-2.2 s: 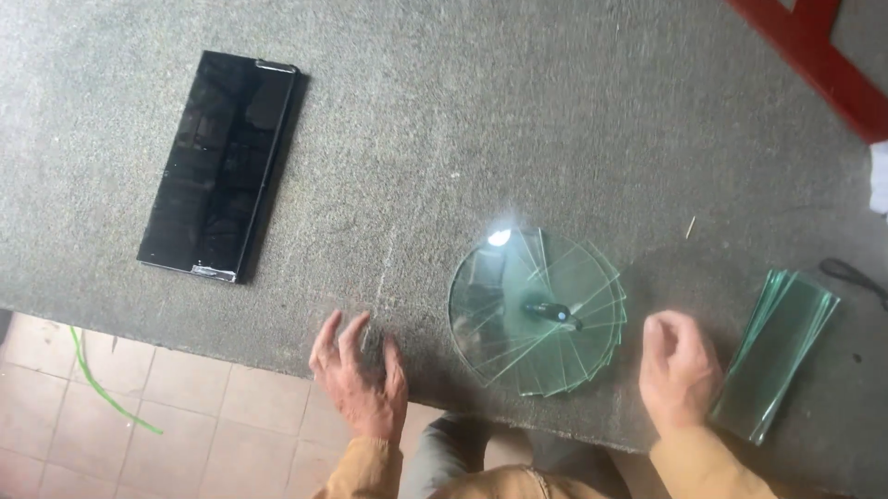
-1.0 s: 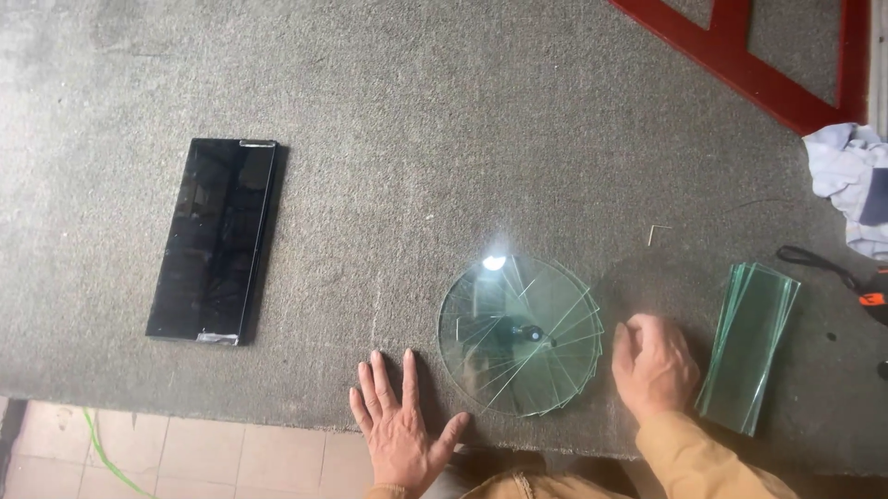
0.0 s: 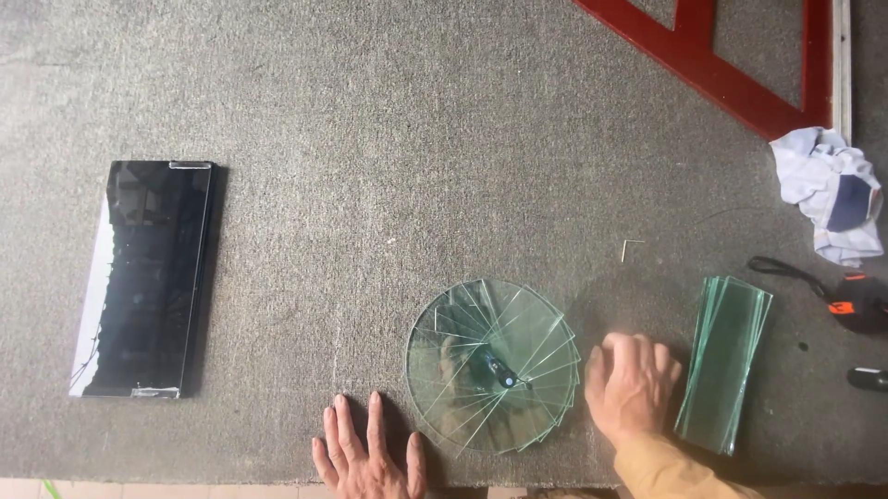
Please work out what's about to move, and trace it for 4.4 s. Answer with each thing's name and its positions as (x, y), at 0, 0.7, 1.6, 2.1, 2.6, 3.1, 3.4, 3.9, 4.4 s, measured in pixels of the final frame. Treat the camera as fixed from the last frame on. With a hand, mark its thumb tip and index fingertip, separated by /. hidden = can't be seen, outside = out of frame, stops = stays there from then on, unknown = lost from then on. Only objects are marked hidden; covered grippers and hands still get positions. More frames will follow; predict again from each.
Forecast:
left hand: (418, 434)/(374, 395) (417, 433)/(375, 394) (417, 433)/(372, 395) (420, 429)/(374, 391) (419, 432)/(374, 394) (337, 379)/(295, 367) (330, 374)/(294, 363) stops
right hand: (598, 353)/(606, 352) (598, 352)/(606, 350) (599, 354)/(607, 355) (604, 353)/(613, 354) (609, 350)/(617, 349) (589, 368)/(605, 344) (500, 406)/(525, 358) (505, 378)/(518, 359) (503, 381)/(519, 362)

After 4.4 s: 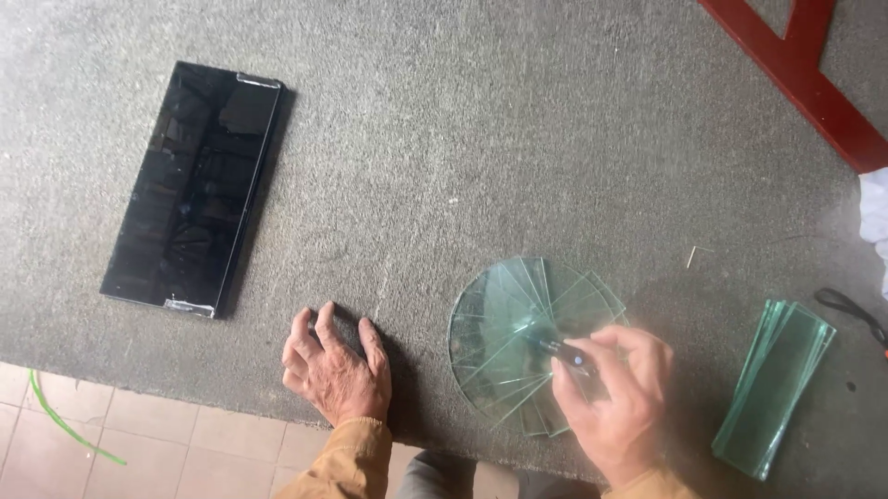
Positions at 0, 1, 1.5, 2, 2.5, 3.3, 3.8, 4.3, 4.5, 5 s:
thin L-shaped stick: (692, 254) (692, 254) (692, 254) (691, 306) (735, 388) (670, 350) (654, 329) stops
right hand: (553, 362)/(573, 346) (637, 360)/(650, 340) (702, 290)/(708, 268) (700, 302)/(699, 306) (752, 386)/(754, 380) (699, 373)/(695, 370) (674, 334)/(676, 338) (665, 333)/(668, 333) stops

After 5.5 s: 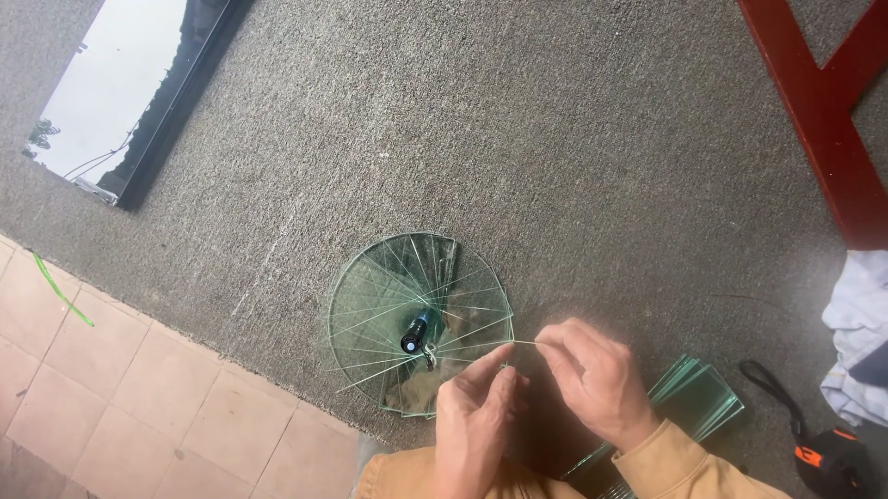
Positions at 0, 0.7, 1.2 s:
left hand: (512, 370)/(516, 344) (512, 371)/(516, 346) (473, 416)/(481, 409)

